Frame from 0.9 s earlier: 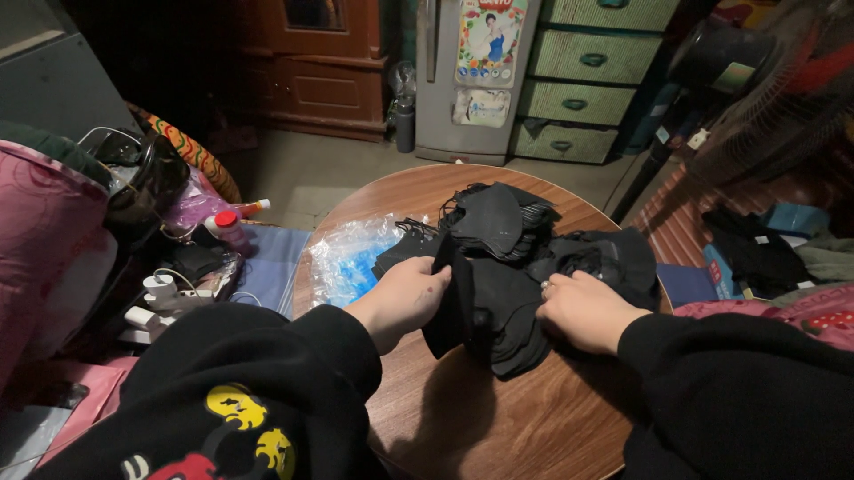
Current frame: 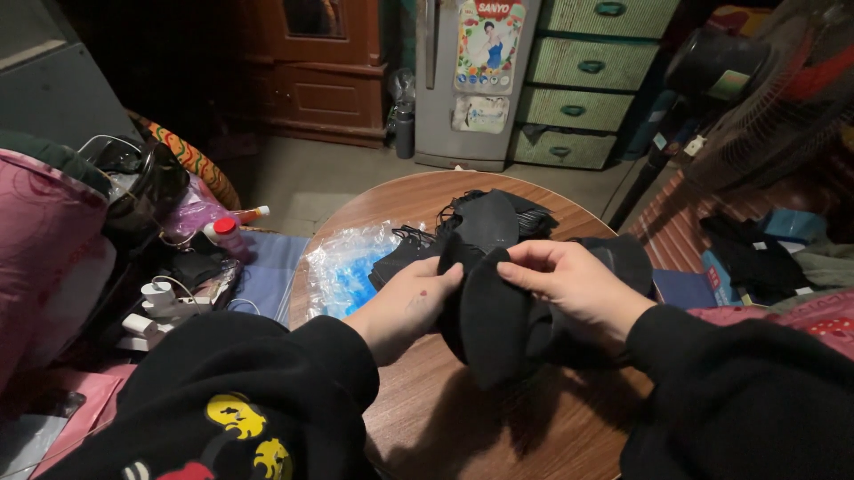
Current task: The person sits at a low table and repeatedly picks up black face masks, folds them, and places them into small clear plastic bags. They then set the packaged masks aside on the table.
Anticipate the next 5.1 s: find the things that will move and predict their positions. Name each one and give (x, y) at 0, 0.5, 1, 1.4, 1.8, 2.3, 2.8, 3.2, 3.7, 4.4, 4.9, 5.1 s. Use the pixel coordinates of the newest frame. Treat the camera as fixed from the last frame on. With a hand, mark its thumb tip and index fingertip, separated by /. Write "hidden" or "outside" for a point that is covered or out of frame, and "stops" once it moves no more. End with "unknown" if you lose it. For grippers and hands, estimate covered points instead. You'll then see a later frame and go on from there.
bunch of black face masks: (454, 300) (476, 320) (479, 324) (468, 319) (463, 314) (457, 316) (459, 317) (451, 308) (475, 316) (487, 323) (482, 322) (474, 307)
black face mask: (496, 320) (503, 336) (503, 340) (486, 315) hidden hidden hidden hidden hidden hidden hidden hidden
black face mask: hidden hidden hidden hidden hidden hidden (563, 329) (511, 299) (502, 323) (499, 330) (490, 325) (490, 304)
left hand: (478, 257)/(489, 284) (495, 256)/(494, 281) (504, 282)/(501, 297) (459, 262)/(468, 278) (455, 263)/(465, 282) (456, 270)/(463, 287) (452, 266)/(460, 283) (450, 256)/(456, 267) (487, 242)/(495, 264) (489, 248)/(494, 284) (477, 268)/(478, 289) (467, 246)/(473, 267)
right hand: (495, 271)/(490, 261) (485, 278)/(490, 272) (488, 281)/(492, 279) (512, 306)/(517, 300) (576, 363)/(557, 329) (569, 330)/(547, 325) (551, 336)/(552, 323) (513, 277)/(511, 263) (482, 273)/(489, 263) (484, 274)/(486, 267) (485, 274)/(491, 276) (495, 257)/(504, 261)

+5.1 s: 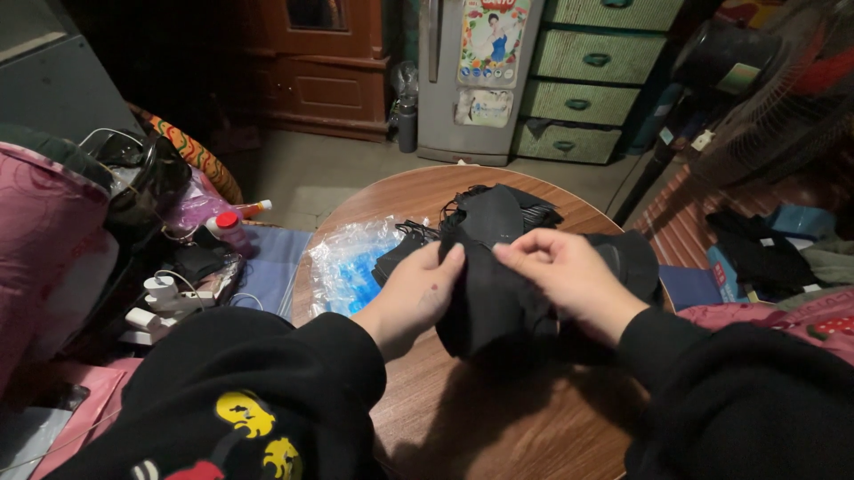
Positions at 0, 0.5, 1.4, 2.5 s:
bunch of black face masks: (478, 304) (470, 281) (468, 294) (454, 287)
black face mask: (494, 301) (483, 281) hidden hidden
black face mask: hidden (586, 329) (580, 346) (499, 279)
left hand: (472, 243)/(477, 264) (452, 219)/(471, 241) (456, 240)/(464, 253) (445, 232)/(457, 259)
right hand: (499, 253)/(508, 258) (534, 264)/(542, 262) (568, 330)/(573, 313) (509, 249)/(507, 247)

